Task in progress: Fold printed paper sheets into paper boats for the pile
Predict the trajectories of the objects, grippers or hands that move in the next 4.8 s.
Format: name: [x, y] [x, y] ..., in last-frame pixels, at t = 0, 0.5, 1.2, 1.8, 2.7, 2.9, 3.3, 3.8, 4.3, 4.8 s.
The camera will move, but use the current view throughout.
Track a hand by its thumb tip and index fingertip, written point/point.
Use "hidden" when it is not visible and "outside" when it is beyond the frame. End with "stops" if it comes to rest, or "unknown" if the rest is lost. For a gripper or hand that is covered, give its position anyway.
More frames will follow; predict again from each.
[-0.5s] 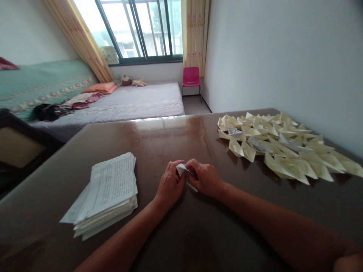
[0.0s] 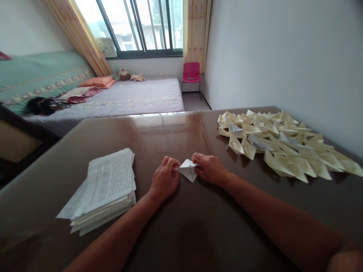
folded printed paper boat: [188, 170] [189, 174] [191, 172] [195, 178] stops
left hand: [176, 171]/[179, 168] [178, 178]/[185, 175] [183, 179]/[190, 176] [184, 180]/[190, 175] [188, 184]/[195, 179] [189, 184]/[195, 179] [188, 183]/[195, 179] [190, 182]/[193, 178] [186, 175]/[183, 179] [187, 172]/[184, 177]
right hand: [197, 168]/[195, 164] [197, 173]/[192, 173] [197, 164]/[191, 161] [191, 165]/[189, 163] [196, 163]/[194, 166] [202, 180]/[197, 172] [205, 175]/[200, 174] [206, 185]/[200, 179] [197, 168]/[198, 171] [197, 168]/[199, 169]

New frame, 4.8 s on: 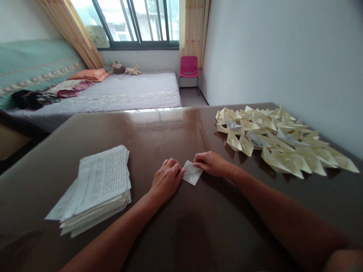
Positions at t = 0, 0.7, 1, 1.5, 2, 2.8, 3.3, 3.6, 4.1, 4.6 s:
folded printed paper boat: [192, 173] [192, 174] [193, 174] [191, 176] [190, 178] [176, 158] [186, 167] [194, 181] [191, 176] [191, 178]
left hand: [184, 170]/[181, 174] [186, 179]/[193, 173] [185, 182]/[191, 173] [183, 176]/[189, 172] [186, 179]/[186, 158] [178, 164]/[177, 160] [179, 174]/[179, 173] [185, 189]/[188, 188] [184, 180]/[184, 178] [184, 182]/[189, 175]
right hand: [195, 165]/[197, 166] [200, 172]/[196, 174] [208, 176]/[207, 178] [194, 172]/[196, 168] [196, 175]/[191, 176] [183, 168]/[185, 157] [195, 168]/[192, 166] [201, 184]/[196, 181] [199, 174]/[198, 173] [199, 177]/[198, 176]

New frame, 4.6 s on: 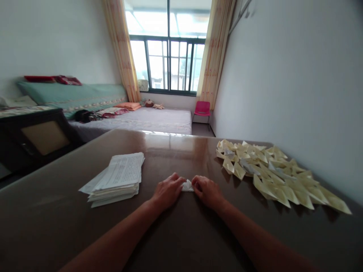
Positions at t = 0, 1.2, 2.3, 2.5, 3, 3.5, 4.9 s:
folded printed paper boat: [188, 186] [188, 187] [185, 183] [187, 184] [187, 190] [190, 190] [192, 193]
left hand: [182, 186]/[186, 182] [177, 194]/[181, 197] [186, 186]/[188, 181] [184, 187]/[191, 182] [180, 191]/[184, 188] [183, 191]/[185, 192] [186, 193]/[189, 193]
right hand: [195, 186]/[194, 186] [203, 197]/[196, 193] [188, 186]/[188, 186] [188, 188]/[189, 184] [194, 191]/[189, 187] [198, 191]/[194, 186] [198, 196]/[194, 194]

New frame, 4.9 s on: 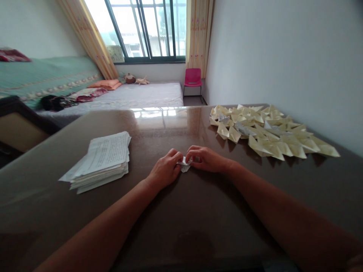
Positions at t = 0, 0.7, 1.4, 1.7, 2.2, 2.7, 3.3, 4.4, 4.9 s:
folded printed paper boat: [185, 164] [184, 163] [182, 164] [182, 164] [182, 163] [182, 162] [181, 163] [180, 161] [178, 156]
left hand: [179, 165]/[182, 164] [181, 168]/[178, 164] [183, 164]/[181, 166] [182, 163]/[179, 169] [181, 160]/[181, 159] [177, 159]/[180, 159] [175, 160]/[176, 162] [174, 159]/[175, 161] [169, 153]/[170, 154]
right hand: [192, 165]/[188, 164] [185, 168]/[187, 158] [184, 165]/[188, 165] [183, 165]/[185, 165] [182, 161]/[184, 162] [183, 158]/[181, 160] [182, 158]/[181, 162] [183, 157]/[183, 158] [183, 154]/[186, 155]

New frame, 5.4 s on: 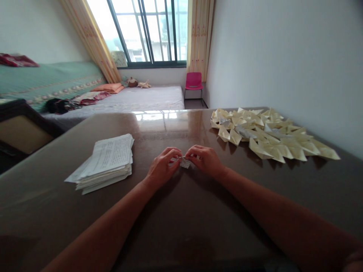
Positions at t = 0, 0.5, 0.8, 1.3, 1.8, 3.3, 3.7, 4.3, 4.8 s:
folded printed paper boat: [184, 162] [184, 163] [185, 158] [185, 164] [182, 155] [185, 159] stops
left hand: [181, 160]/[183, 159] [179, 158]/[181, 159] [179, 158]/[180, 158] [181, 162]/[183, 162] [175, 154]/[175, 156] [176, 164]/[175, 166] [181, 166]/[180, 153] [182, 161]/[181, 156] [183, 161]/[183, 157]
right hand: [187, 158]/[187, 160] [189, 157]/[189, 160] [187, 157]/[184, 154] [190, 161]/[187, 162] [191, 151]/[194, 152] [191, 162]/[195, 162] [189, 160]/[194, 159] [188, 158]/[192, 155] [186, 161]/[187, 159]

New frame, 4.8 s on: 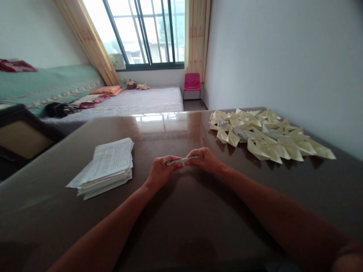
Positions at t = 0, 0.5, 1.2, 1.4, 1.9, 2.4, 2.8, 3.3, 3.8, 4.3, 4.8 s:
folded printed paper boat: [183, 161] [185, 164] [185, 161] [184, 160] [186, 161] [184, 163] [209, 135] [261, 114] hidden hidden hidden
left hand: [183, 164]/[182, 160] [176, 171]/[176, 163] [173, 167]/[176, 166] [173, 166]/[176, 169] [177, 166]/[181, 168] [176, 166]/[181, 169] [173, 162]/[177, 154] [173, 159]/[175, 159] [160, 163]/[166, 159] [116, 175]/[120, 167] [109, 172]/[114, 172]
right hand: [186, 164]/[187, 162] [199, 167]/[196, 155] [197, 158]/[195, 159] [197, 163]/[193, 163] [190, 163]/[190, 159] [184, 163]/[186, 161] [215, 136]/[216, 137] [260, 114]/[264, 108] [209, 170]/[204, 168] stops

